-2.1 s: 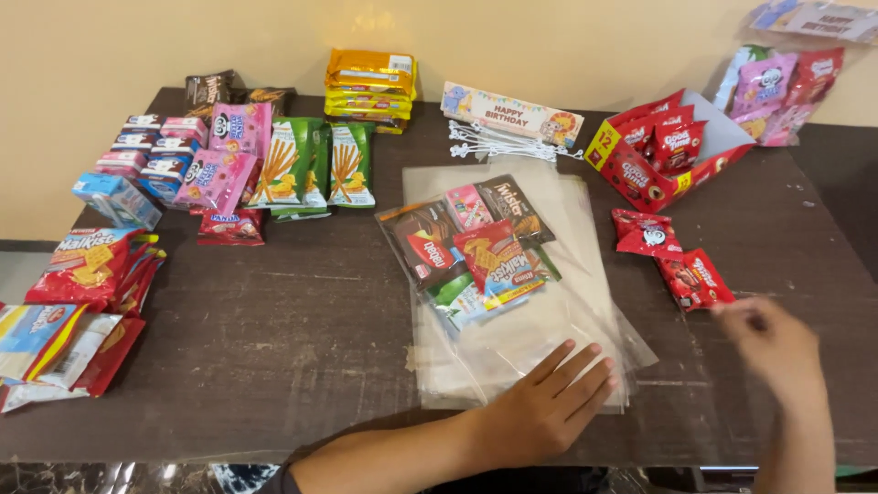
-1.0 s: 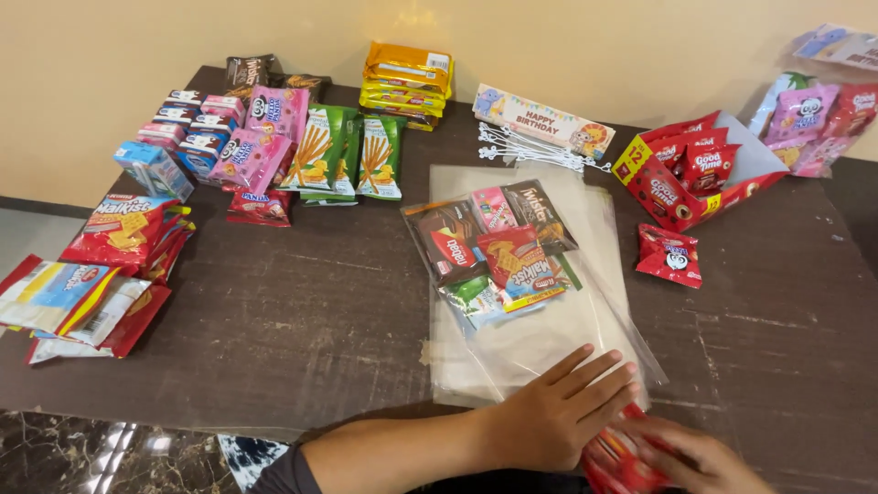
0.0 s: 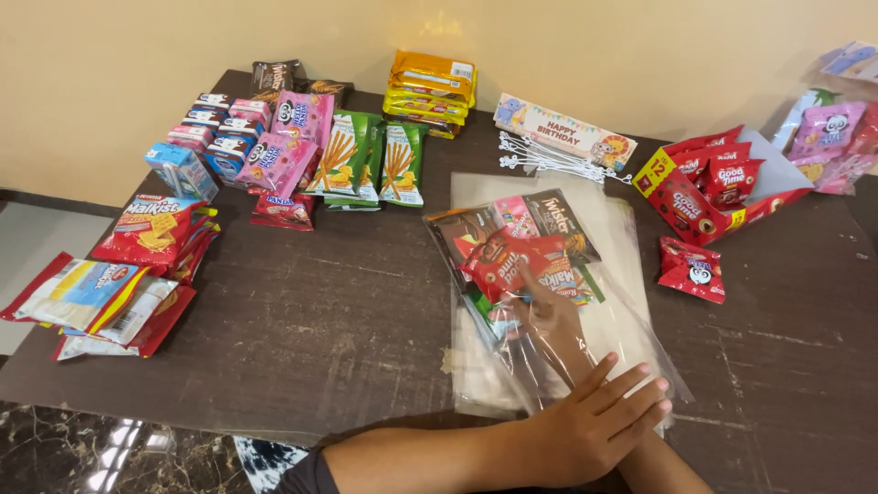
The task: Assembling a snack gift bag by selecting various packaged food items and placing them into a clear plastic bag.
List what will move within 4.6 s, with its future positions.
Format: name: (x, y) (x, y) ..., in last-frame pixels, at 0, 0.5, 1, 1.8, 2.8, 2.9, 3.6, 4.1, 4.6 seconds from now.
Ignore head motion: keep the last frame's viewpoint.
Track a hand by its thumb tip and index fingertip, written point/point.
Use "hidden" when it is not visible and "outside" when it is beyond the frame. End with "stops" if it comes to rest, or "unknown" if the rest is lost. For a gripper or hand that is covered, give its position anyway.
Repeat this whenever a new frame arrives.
red Good Time cookie packet: (513, 263) (506, 256) (495, 251) (474, 239) (474, 227) (478, 227) (484, 224) stops
red Hello Panda packet: (691, 269) (691, 269) (691, 269) (691, 269) (691, 269) (691, 269) (691, 269) (683, 273) (700, 485)
right hand: (514, 318)/(503, 268) (522, 311)/(523, 269) (496, 278)/(490, 243) (468, 255)/(476, 218) (474, 277)/(468, 242) (488, 289)/(482, 250) (712, 385)/(691, 395) (688, 296)/(689, 255) (723, 492)/(662, 462)

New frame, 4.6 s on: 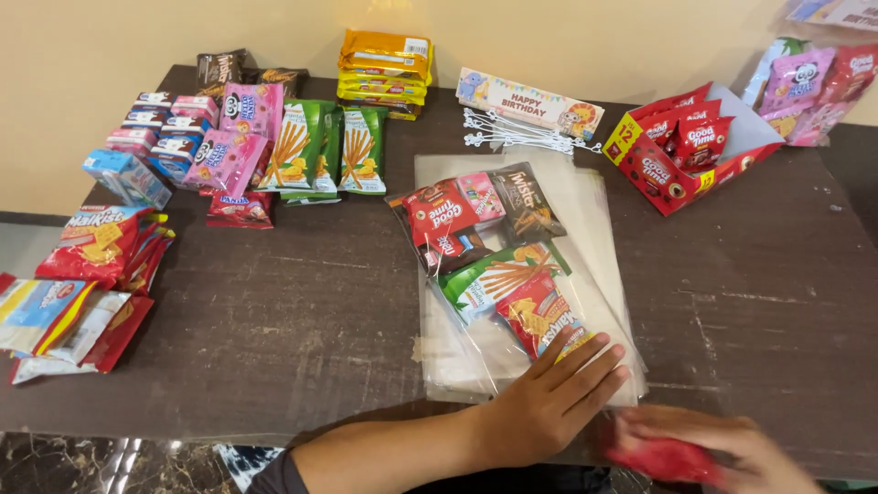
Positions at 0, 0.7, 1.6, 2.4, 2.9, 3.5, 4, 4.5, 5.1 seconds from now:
red Hello Panda packet: (665, 457) (513, 251) (514, 197) (524, 192) (519, 177) (527, 179) (526, 171) stops
left hand: (592, 403)/(623, 375) (598, 395)/(628, 370) (596, 388)/(624, 367) (596, 388)/(621, 367) (592, 384)/(616, 362) (593, 377)/(619, 360) (527, 238)/(540, 213) (489, 165)/(495, 162) (491, 166)/(493, 162)
right hand: (695, 460)/(637, 434) (533, 269)/(507, 245) (501, 227)/(505, 201) (486, 240)/(507, 204) (473, 219)/(494, 183) (479, 212)/(504, 184) (486, 224)/(505, 184) (478, 224)/(509, 195) (487, 224)/(501, 193)

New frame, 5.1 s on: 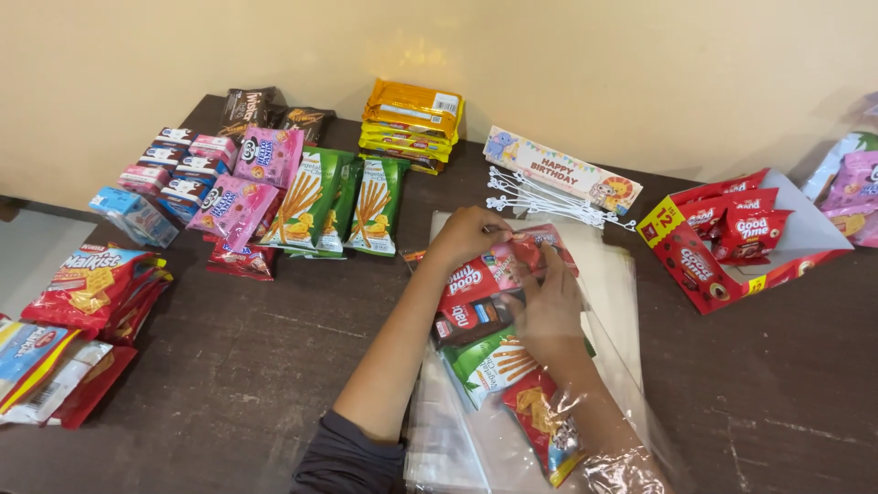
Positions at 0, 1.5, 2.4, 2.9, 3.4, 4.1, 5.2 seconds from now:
left hand: (510, 236)/(513, 230) (507, 238)/(515, 233) (508, 237)/(512, 226) (505, 236)/(508, 230) (513, 234)/(513, 237) (522, 242)/(525, 224) (534, 250)/(540, 227)
right hand: (499, 295)/(518, 263) (500, 287)/(525, 250) (498, 273)/(535, 263) (499, 307)/(507, 266) (505, 313)/(525, 273) (514, 301)/(536, 258) (519, 325)/(539, 295)

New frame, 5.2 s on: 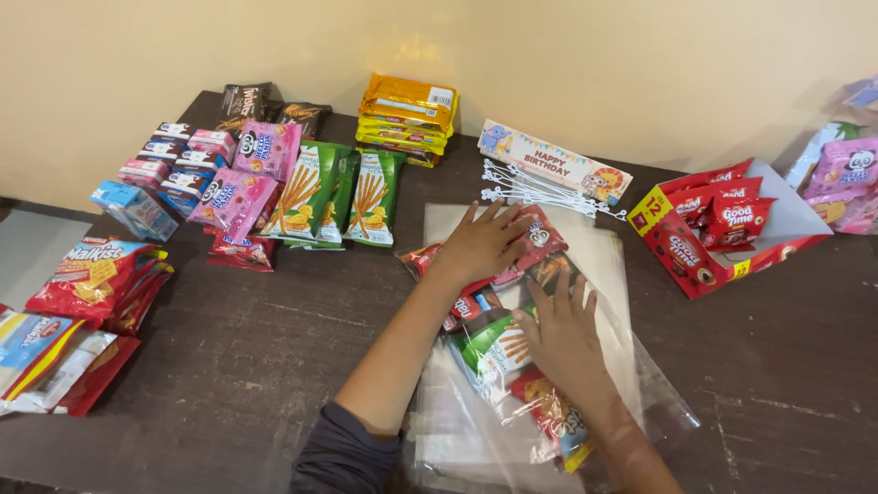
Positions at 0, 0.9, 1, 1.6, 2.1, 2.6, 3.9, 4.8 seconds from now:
red Malkist cracker packet: (553, 416) (553, 416) (553, 416) (553, 416) (553, 416) (546, 409) (511, 330) (514, 330)
green biscuit stick packet: (501, 347) (496, 349) (495, 348) (499, 346) (516, 336) (486, 357) stops
left hand: (529, 240)/(534, 217) (486, 280)/(471, 240) (487, 282)/(474, 242) (491, 283)/(498, 251) (501, 293)/(500, 254) (505, 302)/(512, 265) (507, 300)/(512, 263) (504, 296)/(500, 278)
right hand: (515, 314)/(534, 285) (487, 318)/(492, 276) (488, 322)/(491, 278) (479, 319)/(499, 290) (510, 354)/(511, 313) (528, 421)/(559, 352) (504, 337)/(526, 295) (516, 345)/(525, 298)

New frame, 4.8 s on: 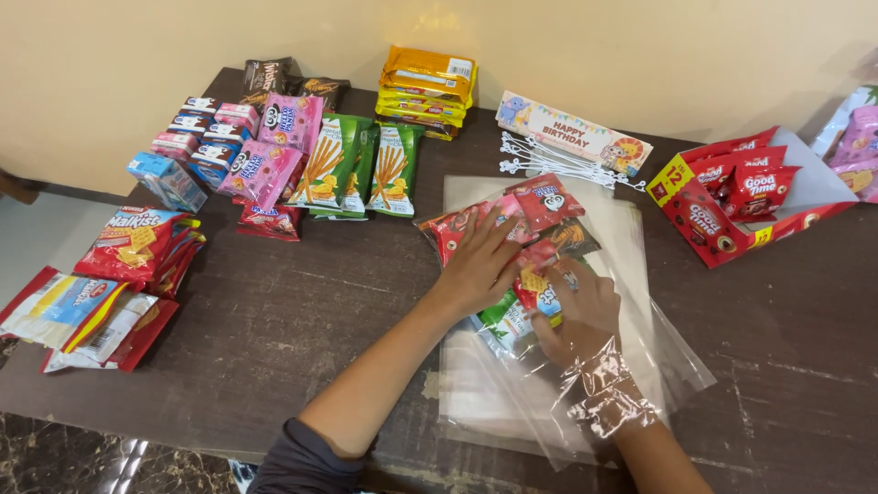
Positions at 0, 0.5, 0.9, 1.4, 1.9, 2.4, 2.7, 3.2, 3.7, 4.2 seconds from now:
left hand: (525, 264)/(521, 247) (517, 261)/(513, 253) (501, 255)/(508, 250) (491, 255)/(506, 251) (503, 260)/(515, 245) (520, 266)/(526, 239) (522, 268)/(524, 239) (536, 279)/(539, 247) (538, 285)/(543, 252) (559, 324)/(575, 284)
right hand: (536, 313)/(545, 267) (528, 300)/(550, 243) (527, 289)/(531, 253) (523, 290)/(522, 261) (520, 282)/(527, 244) (537, 276)/(537, 245) (557, 309)/(559, 260) (540, 314)/(539, 267) (548, 319)/(560, 274) (547, 334)/(567, 287)

